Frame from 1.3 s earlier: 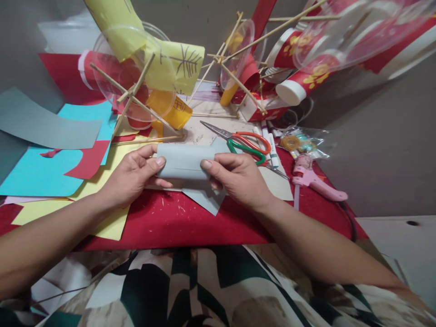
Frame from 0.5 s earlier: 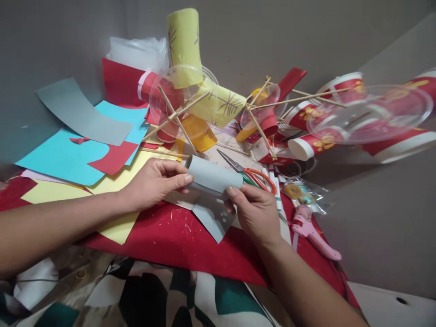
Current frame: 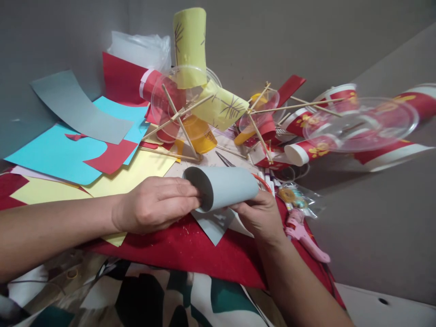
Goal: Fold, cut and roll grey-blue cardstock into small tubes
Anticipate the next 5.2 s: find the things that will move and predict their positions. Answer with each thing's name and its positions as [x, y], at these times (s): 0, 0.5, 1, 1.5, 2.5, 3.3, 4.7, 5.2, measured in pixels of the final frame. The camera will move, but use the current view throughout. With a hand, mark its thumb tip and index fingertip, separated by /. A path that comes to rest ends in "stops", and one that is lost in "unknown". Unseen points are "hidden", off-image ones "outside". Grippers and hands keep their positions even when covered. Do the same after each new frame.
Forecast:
grey-blue cardstock strip: [221, 188] [219, 180] [210, 173] [202, 174] [191, 204] [8, 81] [126, 112] [126, 112]
left hand: [190, 210]/[200, 215] [199, 194]/[189, 203] [197, 173]/[185, 180] [195, 172]/[181, 178] [191, 152]/[175, 182] unknown
right hand: [225, 204]/[224, 203] [229, 194]/[227, 199] [272, 180]/[256, 176] [268, 185]/[266, 171] [222, 194]/[208, 182] [213, 202]/[206, 184] [214, 207]/[204, 191] [215, 205]/[206, 188]

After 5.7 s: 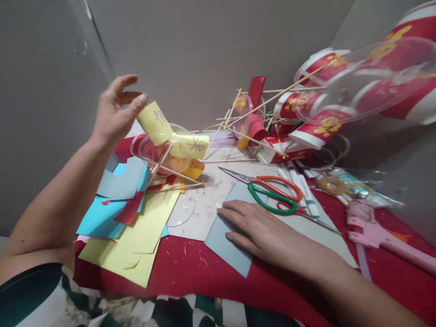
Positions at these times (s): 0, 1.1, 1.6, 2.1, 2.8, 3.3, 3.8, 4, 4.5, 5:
grey-blue cardstock strip: [232, 232] [233, 223] [245, 184] [249, 211] [226, 227] [222, 227] [218, 226] [219, 219] [248, 260] [199, 273]
turquoise paper sheet: [104, 215] [104, 215] [104, 215] [104, 215] [109, 197] [114, 200] [107, 211] stops
left hand: [149, 100]/[139, 83] [121, 235]/[124, 210] [119, 234]/[123, 212] [124, 238]/[127, 220] [84, 215]/[84, 219] [84, 217]/[89, 225] [105, 220]/[113, 229] [130, 226]/[135, 240] [173, 215]/[188, 235] [190, 226]/[185, 236]
right hand: [229, 231]/[218, 213] [254, 249]/[232, 239] [250, 194]/[267, 203] [270, 199]/[273, 198] [228, 216]/[242, 209] unknown

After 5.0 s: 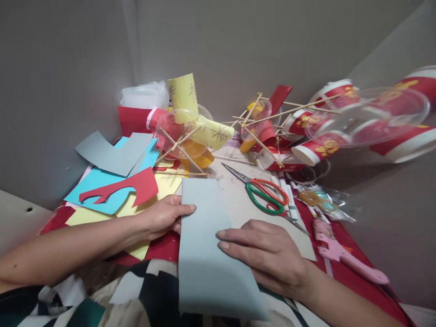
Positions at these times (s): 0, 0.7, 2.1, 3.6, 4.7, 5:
grey-blue cardstock strip: [210, 250] [220, 206] [221, 212] [220, 187] [214, 193] [216, 196]
left hand: [206, 207]/[194, 216] [215, 195]/[215, 192] [201, 209]/[218, 205] [213, 190]/[206, 192] [206, 187]/[202, 192] [209, 193]/[204, 197]
right hand: [243, 263]/[219, 247] [238, 209]/[233, 216] [226, 198]/[226, 201] [234, 193]/[233, 206] [224, 201]/[220, 201] [228, 205]/[224, 209]

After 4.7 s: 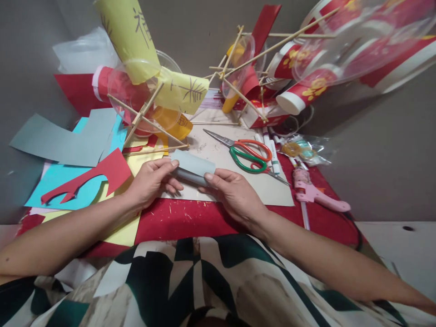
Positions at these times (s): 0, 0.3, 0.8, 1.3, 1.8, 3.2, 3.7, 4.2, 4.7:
left hand: [182, 163]/[181, 169] [187, 169]/[183, 174] [189, 171]/[185, 177] [191, 174]/[186, 181] [192, 173]/[189, 181] [190, 190]/[198, 195] [190, 197]/[197, 201] [189, 181]/[189, 182] [176, 158]/[175, 155]
right hand: [203, 175]/[200, 175] [207, 178]/[205, 182] [207, 180]/[204, 178] [206, 178]/[201, 178] [208, 177]/[205, 176] [208, 189]/[207, 184] [211, 193]/[212, 191] [210, 186]/[209, 190] [215, 182]/[215, 189]

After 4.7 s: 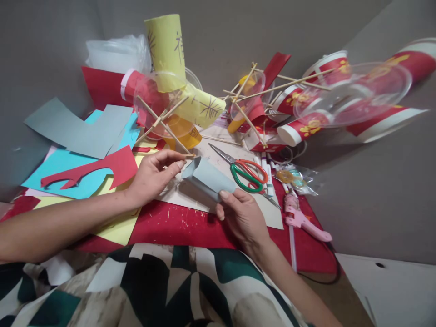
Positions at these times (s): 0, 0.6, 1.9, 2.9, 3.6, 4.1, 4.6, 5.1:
grey-blue cardstock strip: [208, 179] [209, 181] [205, 185] [210, 187] stops
left hand: [189, 163]/[186, 160] [203, 183]/[198, 188] [193, 178]/[187, 180] [203, 187]/[195, 194] [202, 183]/[195, 193] [205, 189]/[198, 197] [205, 187]/[198, 198] [204, 192]/[198, 196]
right hand: [219, 192]/[217, 199] [216, 194]/[211, 201] [263, 195]/[252, 194] [223, 197]/[227, 213] [221, 195]/[225, 212] [215, 201]/[211, 202] [216, 197]/[212, 194] [216, 199]/[212, 198]

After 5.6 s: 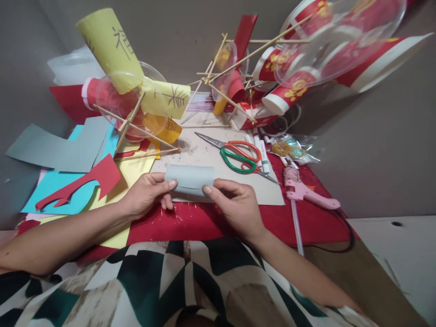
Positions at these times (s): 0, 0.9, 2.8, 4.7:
left hand: [182, 183]/[178, 189] [177, 180]/[167, 183] [177, 183]/[168, 195] [173, 180]/[169, 192]
right hand: [204, 188]/[210, 200] [235, 175]/[231, 172] [189, 175]/[189, 181] [198, 178]/[185, 176]

